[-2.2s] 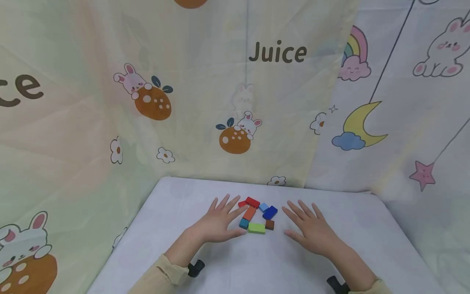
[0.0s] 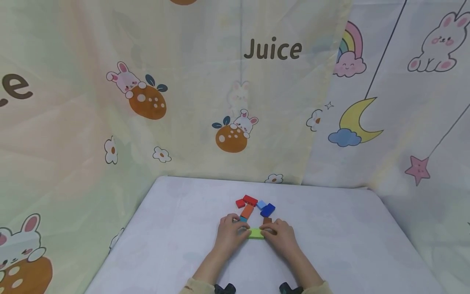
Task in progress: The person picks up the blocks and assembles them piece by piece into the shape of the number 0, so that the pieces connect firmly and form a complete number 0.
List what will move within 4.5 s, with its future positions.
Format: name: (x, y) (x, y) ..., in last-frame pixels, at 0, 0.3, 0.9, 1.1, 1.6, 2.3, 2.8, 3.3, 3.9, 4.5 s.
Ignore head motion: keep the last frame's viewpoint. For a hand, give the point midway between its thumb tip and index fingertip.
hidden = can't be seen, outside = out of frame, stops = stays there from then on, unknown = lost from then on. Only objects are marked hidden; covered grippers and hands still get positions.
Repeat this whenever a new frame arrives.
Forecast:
teal square block: (242, 220) (242, 220) (243, 228) (244, 229) (243, 231) stops
right hand: (262, 232) (262, 233) (263, 235) (263, 237) (263, 239) (263, 238) (263, 238) (263, 238) (274, 221) (271, 220)

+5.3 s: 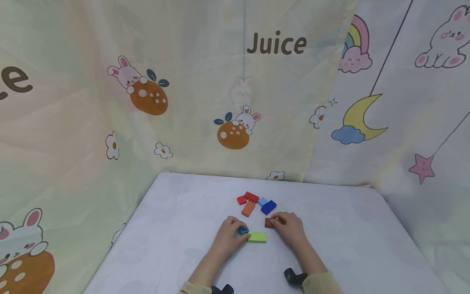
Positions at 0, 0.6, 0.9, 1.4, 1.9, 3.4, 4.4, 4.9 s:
right hand: (273, 221) (273, 228) (273, 229) (273, 229) (277, 222) (274, 205) (275, 208) (275, 210)

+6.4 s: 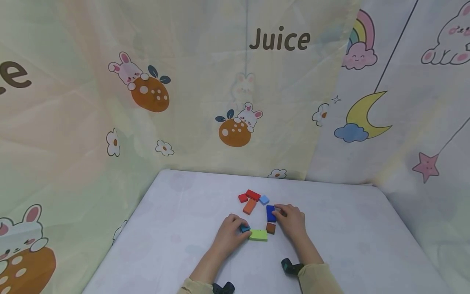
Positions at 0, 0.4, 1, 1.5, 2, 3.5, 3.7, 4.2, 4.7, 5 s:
left hand: (252, 232) (252, 232) (252, 232) (252, 231) (247, 215) (250, 205) (250, 206) (248, 209) stops
right hand: (276, 210) (275, 210) (274, 219) stops

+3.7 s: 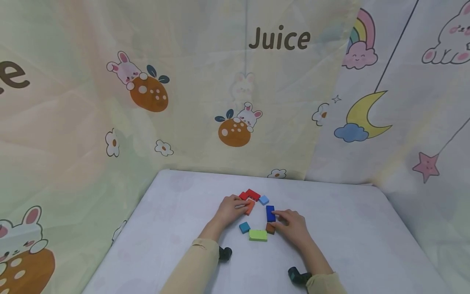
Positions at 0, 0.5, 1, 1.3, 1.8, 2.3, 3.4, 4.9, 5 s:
left hand: (250, 206) (248, 209) (247, 211) (247, 211) (246, 212) (246, 211) (247, 216) stops

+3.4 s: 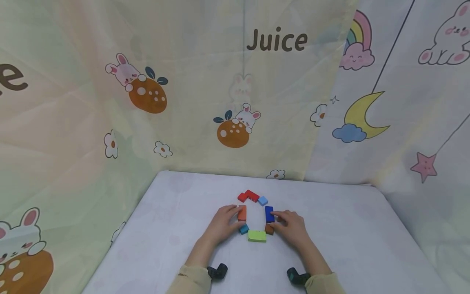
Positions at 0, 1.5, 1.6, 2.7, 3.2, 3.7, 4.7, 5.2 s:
right hand: (272, 220) (273, 220) (273, 220) (273, 196) (268, 198) stops

